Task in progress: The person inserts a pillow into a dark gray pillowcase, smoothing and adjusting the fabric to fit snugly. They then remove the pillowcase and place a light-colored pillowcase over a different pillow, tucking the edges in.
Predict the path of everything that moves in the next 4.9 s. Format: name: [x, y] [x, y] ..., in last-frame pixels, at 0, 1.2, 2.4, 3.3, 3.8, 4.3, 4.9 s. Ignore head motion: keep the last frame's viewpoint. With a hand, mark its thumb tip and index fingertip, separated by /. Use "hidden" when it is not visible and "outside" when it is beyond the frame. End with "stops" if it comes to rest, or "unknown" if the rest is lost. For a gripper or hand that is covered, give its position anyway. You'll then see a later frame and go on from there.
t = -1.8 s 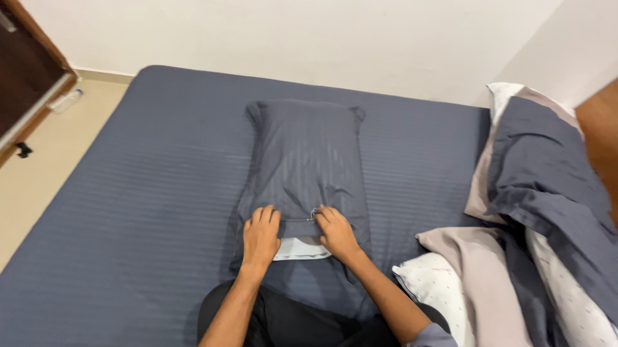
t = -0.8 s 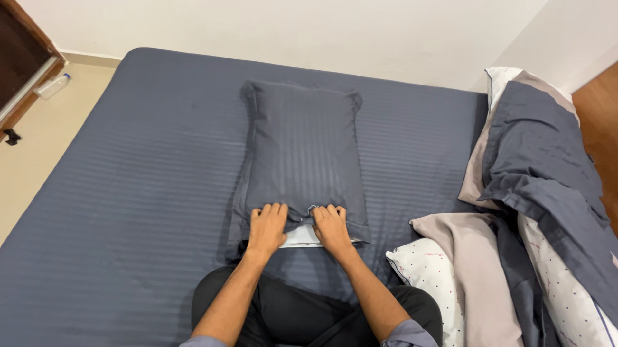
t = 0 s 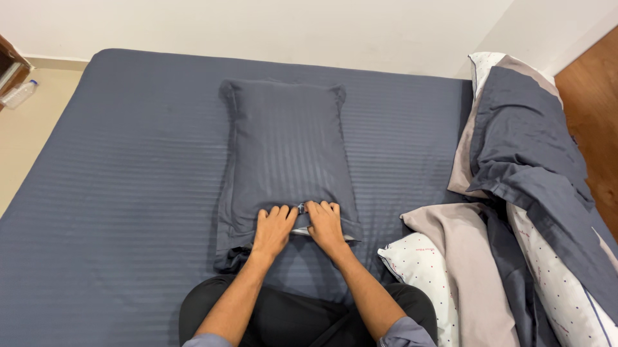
pillow in dark gray striped pillowcase: [287, 164] [283, 167] [291, 160] [290, 170] [298, 168] [298, 176] [299, 168]
left hand: [285, 223]/[294, 208] [279, 211]/[283, 206] [289, 235]/[282, 234] [234, 238]/[242, 231] [234, 222]/[235, 216] [257, 246]/[255, 236] [296, 221]/[295, 216]
right hand: [313, 222]/[306, 208] [309, 284]/[310, 271] [315, 232]/[320, 232] [345, 237]/[342, 227] [385, 209]/[384, 199] [344, 241]/[346, 229] [318, 240]/[323, 239]

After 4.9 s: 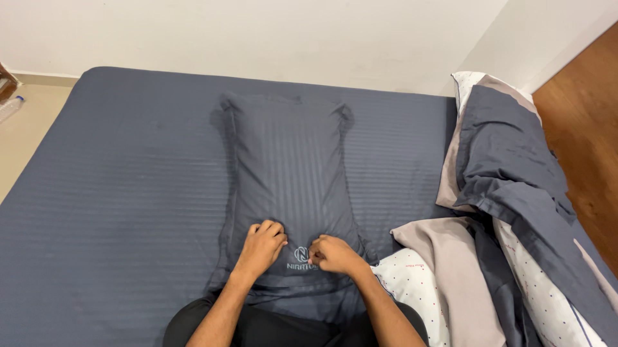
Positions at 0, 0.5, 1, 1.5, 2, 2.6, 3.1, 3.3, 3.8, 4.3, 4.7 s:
left hand: [287, 242]/[286, 237] [286, 237]/[284, 233] [286, 239]/[285, 235] [290, 243]/[287, 242] [279, 255]/[277, 245] [267, 246]/[264, 246] [262, 256]/[257, 256] [247, 251]/[247, 246] [252, 252]/[251, 250] [282, 260]/[278, 258] [282, 245]/[280, 244]
right hand: [310, 261]/[314, 260] [305, 241]/[310, 239] [296, 247]/[301, 237] [307, 240]/[304, 240] [304, 236]/[307, 238] [308, 236]/[312, 240] [305, 236]/[310, 244] [306, 238]/[313, 245] [308, 236]/[313, 243] [319, 251]/[324, 243] [321, 248]/[327, 249]

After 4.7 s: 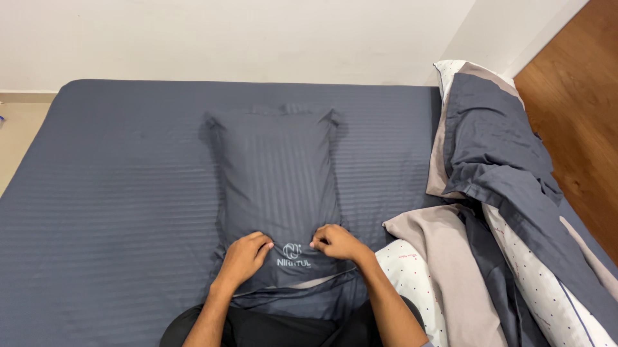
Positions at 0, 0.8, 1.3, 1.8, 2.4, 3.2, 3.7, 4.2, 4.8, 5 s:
left hand: [271, 246]/[270, 245] [270, 246]/[266, 249] [274, 242]/[262, 246] [266, 224]/[265, 222] [263, 234]/[263, 234] [255, 233]/[255, 233] [233, 232]/[234, 230] [241, 238]/[240, 231] [236, 244]/[235, 244] [231, 249]/[231, 239]
right hand: [311, 245]/[317, 245] [324, 238]/[327, 239] [310, 254]/[315, 249] [291, 230]/[296, 213] [292, 234]/[292, 234] [288, 227]/[293, 222] [291, 225]/[293, 226] [290, 223]/[293, 226] [291, 224]/[294, 226] [305, 229]/[306, 221]

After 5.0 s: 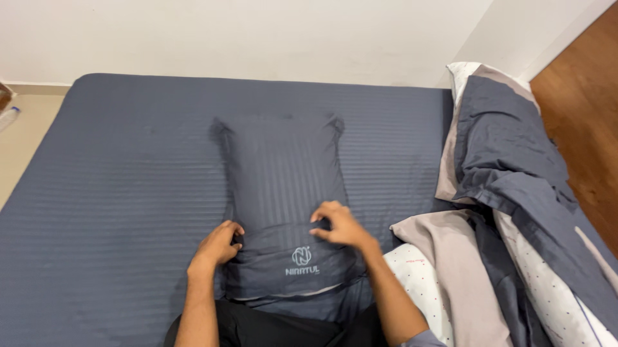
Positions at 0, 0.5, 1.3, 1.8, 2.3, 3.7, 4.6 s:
pillow in dark gray striped pillowcase: [286, 202] [287, 203] [283, 203] [285, 205] [284, 206] [286, 206] [266, 187]
left hand: [239, 245]/[240, 235] [234, 253]/[238, 252] [281, 247]/[275, 235] [293, 240]/[288, 239] [300, 248]/[294, 237] [298, 231]/[279, 208] [265, 185]/[262, 159]
right hand: [314, 229]/[315, 221] [340, 211]/[343, 207] [343, 212]/[344, 212] [347, 219]/[347, 217] [330, 228]/[333, 225] [329, 205]/[330, 211] [330, 186]/[323, 179]

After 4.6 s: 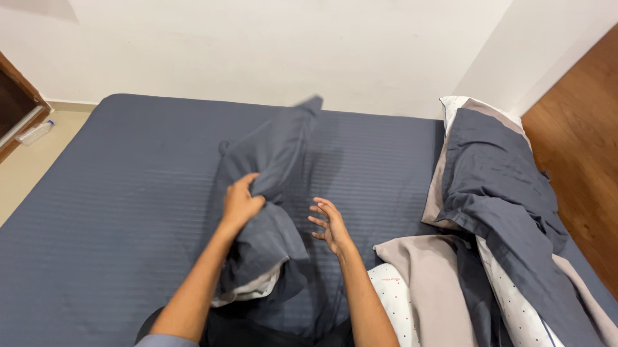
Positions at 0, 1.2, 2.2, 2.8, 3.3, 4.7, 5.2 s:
pillow in dark gray striped pillowcase: [261, 202] [297, 209] [280, 199] [281, 204] [280, 203] [291, 204] [289, 211]
left hand: [260, 200]/[259, 176] [270, 235]/[265, 225] [247, 226]/[226, 216] [273, 240]/[273, 235] [275, 246]/[275, 245] [251, 261]/[251, 252] [250, 277]/[246, 273]
right hand: [321, 204]/[316, 198] [310, 246]/[309, 244] [316, 218]/[331, 197] [309, 238]/[306, 238] [308, 233]/[304, 231] [316, 256]/[321, 257] [321, 261]/[326, 258]

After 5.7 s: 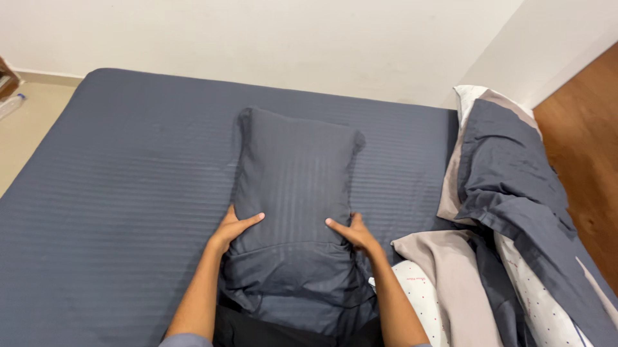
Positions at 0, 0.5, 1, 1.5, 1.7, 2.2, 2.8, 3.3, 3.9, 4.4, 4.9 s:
pillow in dark gray striped pillowcase: [294, 200] [295, 181] [290, 184] [290, 184] [293, 184] [294, 185] [294, 185] [291, 181] [290, 182] [292, 186] [296, 179]
left hand: [263, 216]/[238, 202] [256, 192]/[224, 177] [285, 245]/[284, 223] [273, 248]/[276, 243] [272, 256]/[272, 257] [242, 257]/[249, 236] [248, 252]/[241, 239] [301, 233]/[314, 209] [296, 226]/[303, 199] [291, 245]/[301, 216] [246, 268]/[253, 243]
right hand: [329, 221]/[352, 215] [344, 201]/[363, 184] [314, 232]/[316, 230] [314, 255]/[314, 243] [317, 256]/[315, 255] [345, 264]/[347, 246] [355, 257]/[357, 252] [354, 242]/[357, 239] [348, 249]/[342, 247] [340, 242]/[341, 227] [316, 247]/[319, 242]

